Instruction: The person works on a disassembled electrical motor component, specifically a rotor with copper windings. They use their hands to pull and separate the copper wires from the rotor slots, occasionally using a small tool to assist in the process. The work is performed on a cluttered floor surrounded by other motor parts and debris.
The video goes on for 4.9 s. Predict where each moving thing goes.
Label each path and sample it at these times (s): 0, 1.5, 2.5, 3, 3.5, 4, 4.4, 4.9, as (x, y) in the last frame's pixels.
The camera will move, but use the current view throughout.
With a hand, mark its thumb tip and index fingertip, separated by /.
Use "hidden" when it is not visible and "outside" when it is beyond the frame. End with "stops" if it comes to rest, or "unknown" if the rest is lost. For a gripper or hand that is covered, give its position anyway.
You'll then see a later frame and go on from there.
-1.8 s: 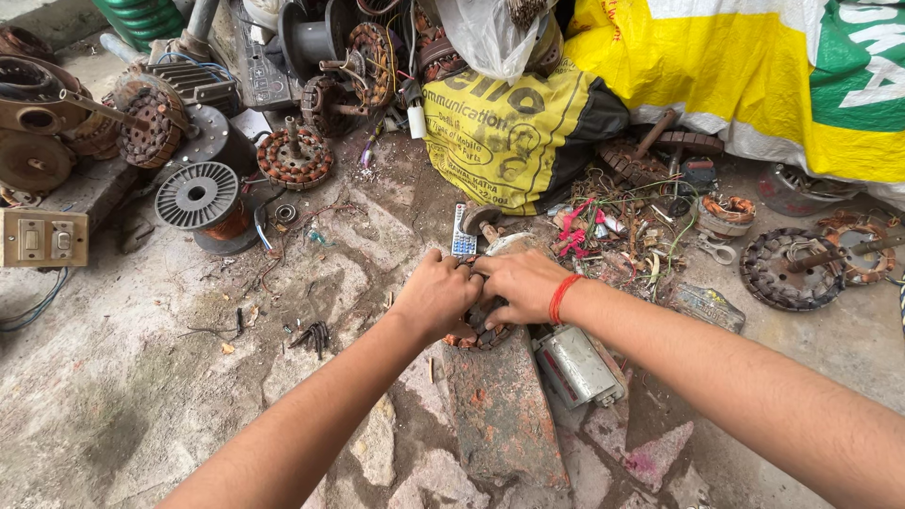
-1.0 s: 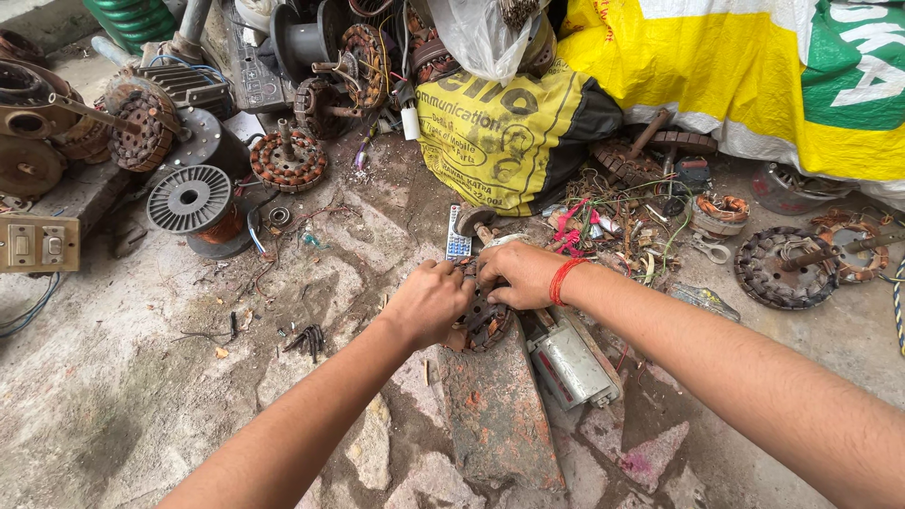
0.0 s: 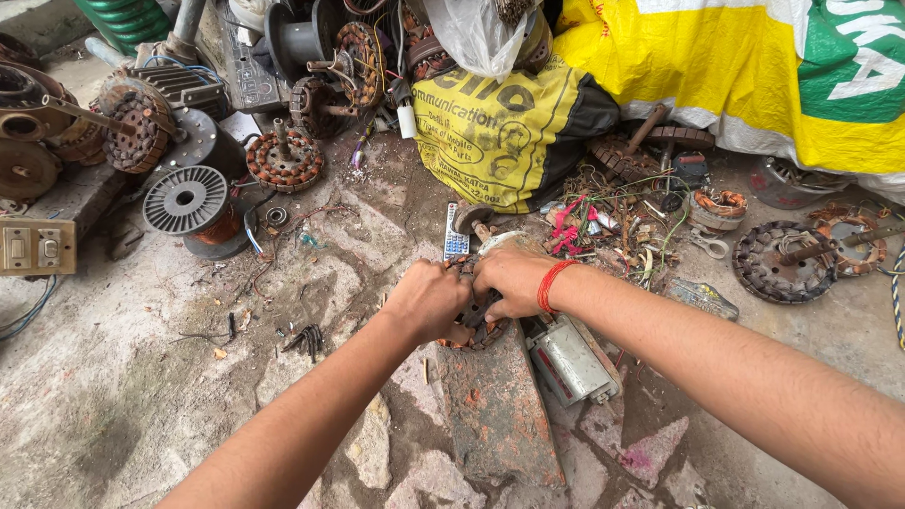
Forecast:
left hand: (460, 344)/(439, 309) (471, 327)/(434, 309) (471, 316)/(451, 294) (454, 301)/(447, 297) (465, 308)/(454, 291) (464, 316)/(456, 288) (462, 319)/(457, 300) (432, 317)/(405, 311)
right hand: (490, 322)/(489, 303) (483, 279)/(475, 272) (499, 285)/(486, 280) (496, 282)/(483, 277) (496, 286)/(486, 275) (494, 289)/(483, 275) (494, 289)/(483, 275) (484, 283)/(476, 273)

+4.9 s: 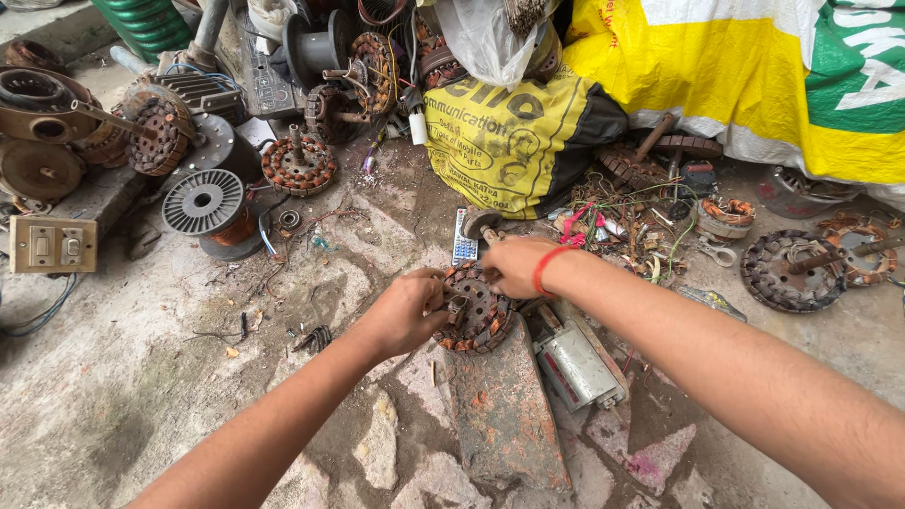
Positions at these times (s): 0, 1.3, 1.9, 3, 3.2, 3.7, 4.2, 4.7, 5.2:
round motor rotor with copper windings and shaft: (472, 310) (475, 302) (517, 300) (514, 301) (519, 303) (530, 307) (532, 310) (531, 308) (540, 312)
left hand: (443, 319)/(417, 312) (442, 302)/(438, 295) (529, 229)/(532, 213) (518, 267)/(498, 240) (527, 296)/(493, 238) (535, 297)/(527, 248) (558, 302)/(543, 266) (572, 290)/(553, 265) (563, 269)/(541, 264)
right hand: (496, 286)/(487, 277) (466, 275)/(466, 257) (506, 275)/(540, 269) (532, 252)/(518, 240) (542, 250)/(537, 249) (550, 263)/(556, 271) (578, 270)/(575, 267) (632, 157)/(623, 145) (586, 273)/(568, 239)

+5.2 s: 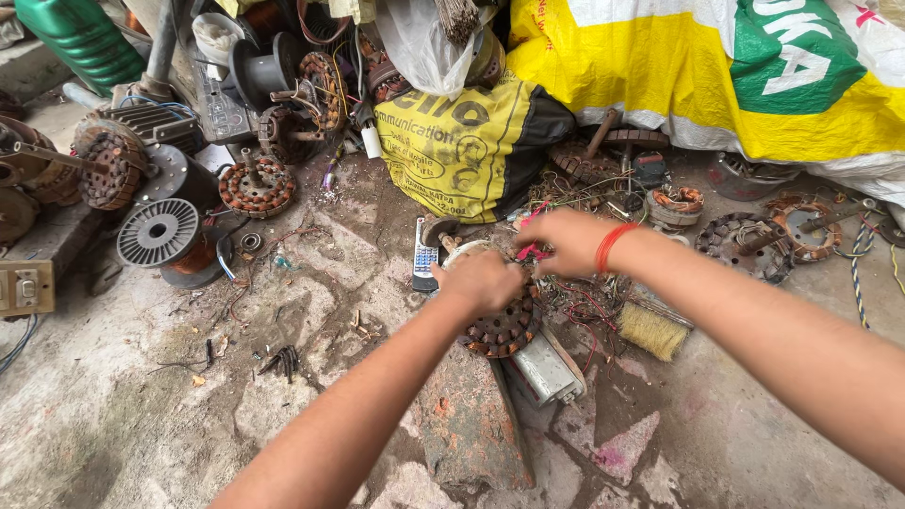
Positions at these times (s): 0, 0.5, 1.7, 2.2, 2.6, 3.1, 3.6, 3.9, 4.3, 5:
right hand: (537, 274)/(518, 242) (533, 282)/(531, 276) (533, 284)/(526, 276) (529, 274)/(533, 262) (589, 204)/(588, 163) (524, 290)/(515, 279) (535, 282)/(532, 277) (541, 278)/(540, 270) (613, 157)/(615, 149) (537, 279)/(524, 281)

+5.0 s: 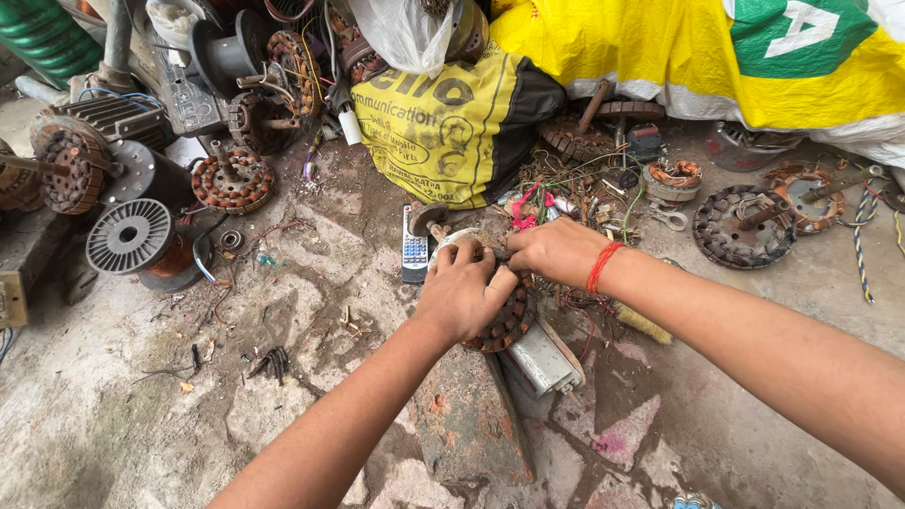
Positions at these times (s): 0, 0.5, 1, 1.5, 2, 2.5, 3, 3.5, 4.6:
right hand: (528, 266)/(515, 269) (554, 221)/(540, 216) (546, 259)/(529, 235) (521, 273)/(519, 265) (523, 276)/(517, 267) (529, 258)/(515, 245) (529, 289)/(516, 275) (533, 279)/(524, 268) (525, 276)/(528, 258)

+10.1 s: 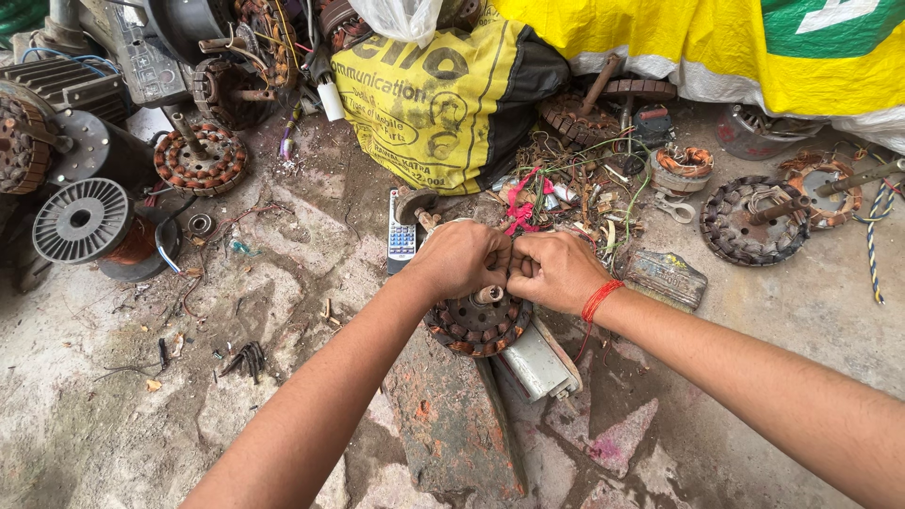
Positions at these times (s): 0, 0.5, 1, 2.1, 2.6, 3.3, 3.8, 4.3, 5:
left hand: (502, 280)/(488, 268) (505, 282)/(490, 267) (503, 282)/(493, 268) (499, 269)/(491, 268) (504, 277)/(509, 265) (501, 280)/(503, 272) (501, 287)/(505, 273) (502, 277)/(498, 268) (498, 271)/(495, 263)

